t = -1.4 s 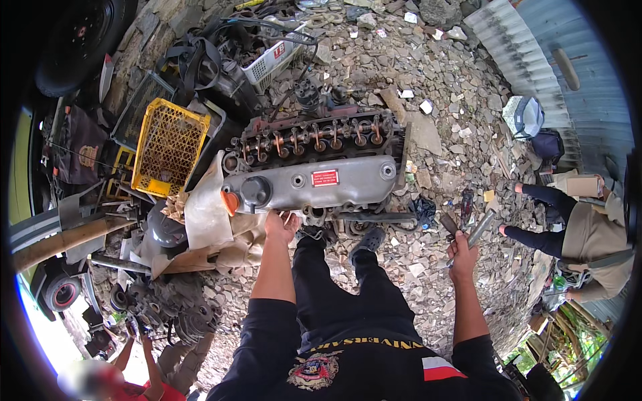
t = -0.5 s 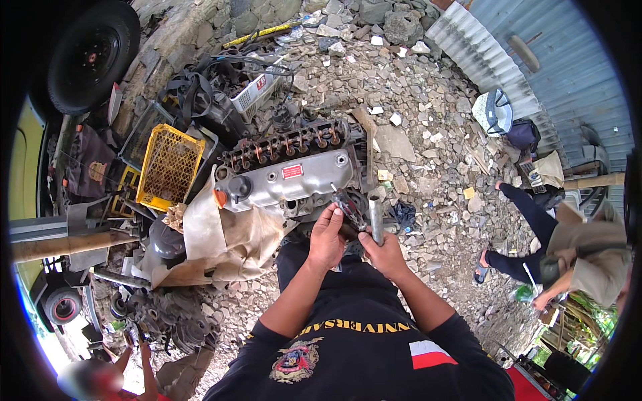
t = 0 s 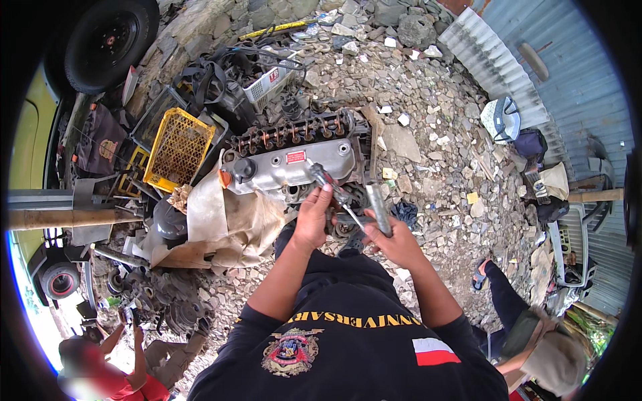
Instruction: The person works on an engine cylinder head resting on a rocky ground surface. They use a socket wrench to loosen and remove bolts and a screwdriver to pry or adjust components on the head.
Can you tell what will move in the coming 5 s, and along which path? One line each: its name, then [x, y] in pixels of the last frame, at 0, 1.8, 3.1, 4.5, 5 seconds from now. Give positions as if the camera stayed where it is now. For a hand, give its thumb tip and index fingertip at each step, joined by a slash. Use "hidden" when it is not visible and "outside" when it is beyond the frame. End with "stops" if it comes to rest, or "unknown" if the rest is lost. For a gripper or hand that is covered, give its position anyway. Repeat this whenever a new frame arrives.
silver metal pipe: [379, 211] [374, 203] [335, 213] [342, 114] [345, 99]
socket wrench: [332, 187] [372, 183] [368, 199] [360, 81] [381, 86]
left hand: [328, 186]/[338, 186] [367, 179]/[381, 178] [320, 212]/[328, 208] [352, 103]/[357, 108] [360, 94]/[352, 96]
right hand: [367, 227]/[365, 221] [412, 206]/[404, 205] [372, 220]/[370, 214] [380, 86]/[374, 88] [402, 83]/[397, 80]

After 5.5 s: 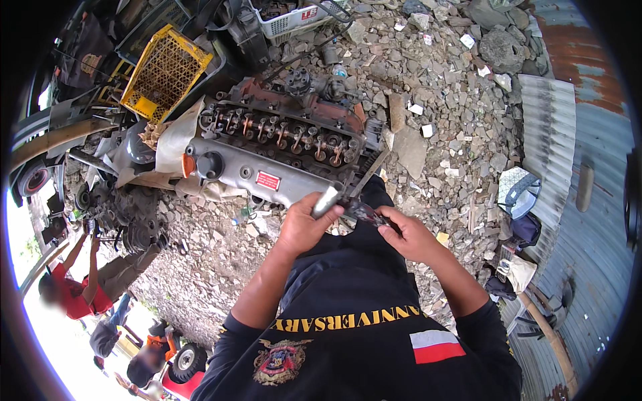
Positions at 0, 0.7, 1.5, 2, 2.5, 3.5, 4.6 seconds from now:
silver metal pipe: [326, 203] [349, 183] [257, 189] [259, 189] [260, 192] [269, 187] [267, 189]
socket wrench: [367, 214] [374, 196] [360, 132] [365, 145] [366, 144] [370, 146] [355, 129]
left hand: [340, 211]/[336, 200] [357, 197]/[352, 189] [272, 192]/[253, 193] [273, 191]/[258, 194] [274, 194]/[254, 189] [276, 193]/[262, 188] [273, 191]/[263, 187]
right hand: [381, 230]/[378, 213] [372, 191]/[376, 192] [342, 117]/[347, 126] [335, 122]/[347, 130] [335, 124]/[346, 127] [339, 122]/[353, 123] [339, 123]/[347, 120]

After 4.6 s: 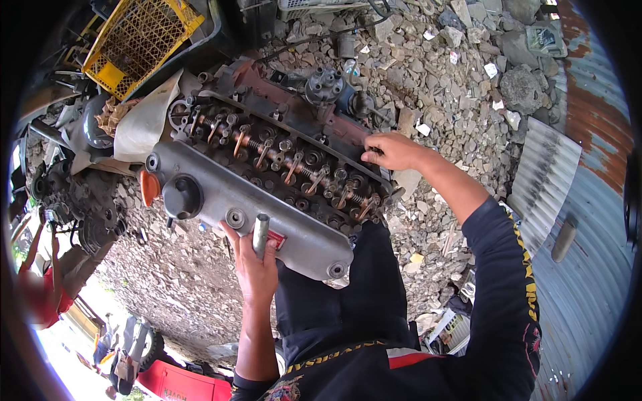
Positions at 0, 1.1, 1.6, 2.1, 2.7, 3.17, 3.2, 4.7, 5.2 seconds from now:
silver metal pipe: [261, 236] [258, 235] [258, 238] [323, 199] [323, 229] [301, 235] [298, 235] [296, 227] [298, 224]
socket wrench: [382, 165] [391, 177] [383, 164] [373, 197] [341, 234] [324, 240] [320, 240] [314, 229] [317, 226]
left hand: [270, 241]/[255, 231] [269, 241]/[251, 232] [267, 242]/[252, 235] [330, 184]/[335, 182] [316, 201]/[343, 208] [298, 209]/[322, 214] [298, 208]/[321, 214] [288, 200]/[309, 187] [290, 197]/[311, 184]
right hand: [364, 155]/[372, 150] [361, 145]/[372, 159] [367, 163]/[363, 155] [352, 149]/[349, 158] [370, 148]/[381, 155] [354, 151]/[366, 144] [354, 151]/[366, 143] [359, 157]/[366, 159] [358, 161]/[369, 157]

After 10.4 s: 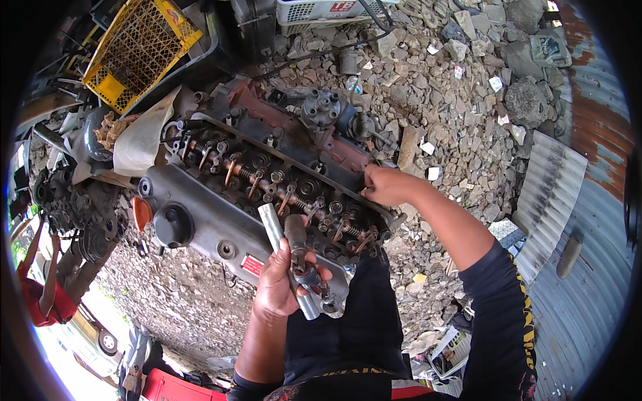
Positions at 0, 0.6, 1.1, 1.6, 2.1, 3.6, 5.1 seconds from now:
silver metal pipe: [289, 262] [294, 261] [292, 263] [305, 260] [324, 327] outside [304, 357]
socket wrench: [305, 267] [309, 266] [309, 267] [324, 268] [345, 336] outside [328, 364]
spark plug: hidden hidden hidden [362, 220] [380, 322] outside [345, 343]
left hand: [273, 239]/[299, 220] [280, 239]/[305, 220] [278, 241]/[303, 222] [290, 247]/[321, 218] [306, 307]/[351, 284] outside [313, 362]/[321, 319]
right hand: [361, 190]/[373, 187] [357, 191]/[371, 192] [360, 188]/[371, 189] [384, 219]/[382, 225] [425, 325]/[413, 314] outside [354, 344]/[358, 338]

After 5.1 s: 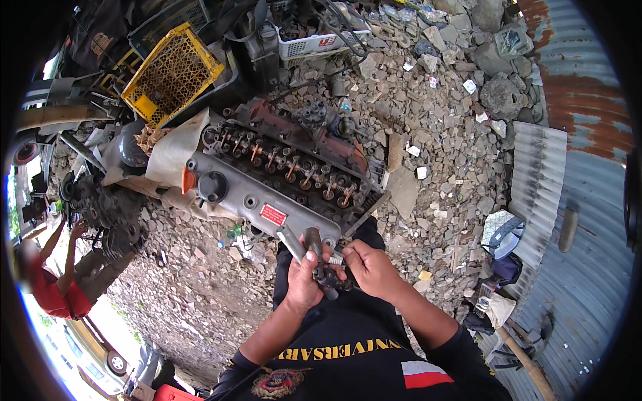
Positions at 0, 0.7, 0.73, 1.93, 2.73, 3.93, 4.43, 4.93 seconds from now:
silver metal pipe: [304, 259] [326, 244] [326, 244] [317, 248] [277, 262] [320, 203] [283, 215] [276, 215]
socket wrench: [323, 267] [342, 247] [343, 247] [334, 252] [291, 266] [368, 155] [338, 158] [351, 152]
spark plug: [337, 258] [351, 246] [352, 245] [344, 246] [332, 209] hidden hidden hidden
left hand: [309, 252]/[317, 233] [336, 237]/[335, 221] [337, 237]/[336, 220] [319, 238]/[326, 223] [263, 253]/[279, 237] [327, 186]/[324, 183] [287, 202]/[287, 198] [282, 205]/[283, 199]
right hand: [344, 257]/[348, 255] [354, 246]/[358, 257] [354, 248]/[358, 260] [352, 244]/[355, 253] [339, 212]/[346, 215] [355, 147]/[357, 155] [320, 148]/[326, 153] [325, 138]/[335, 142]

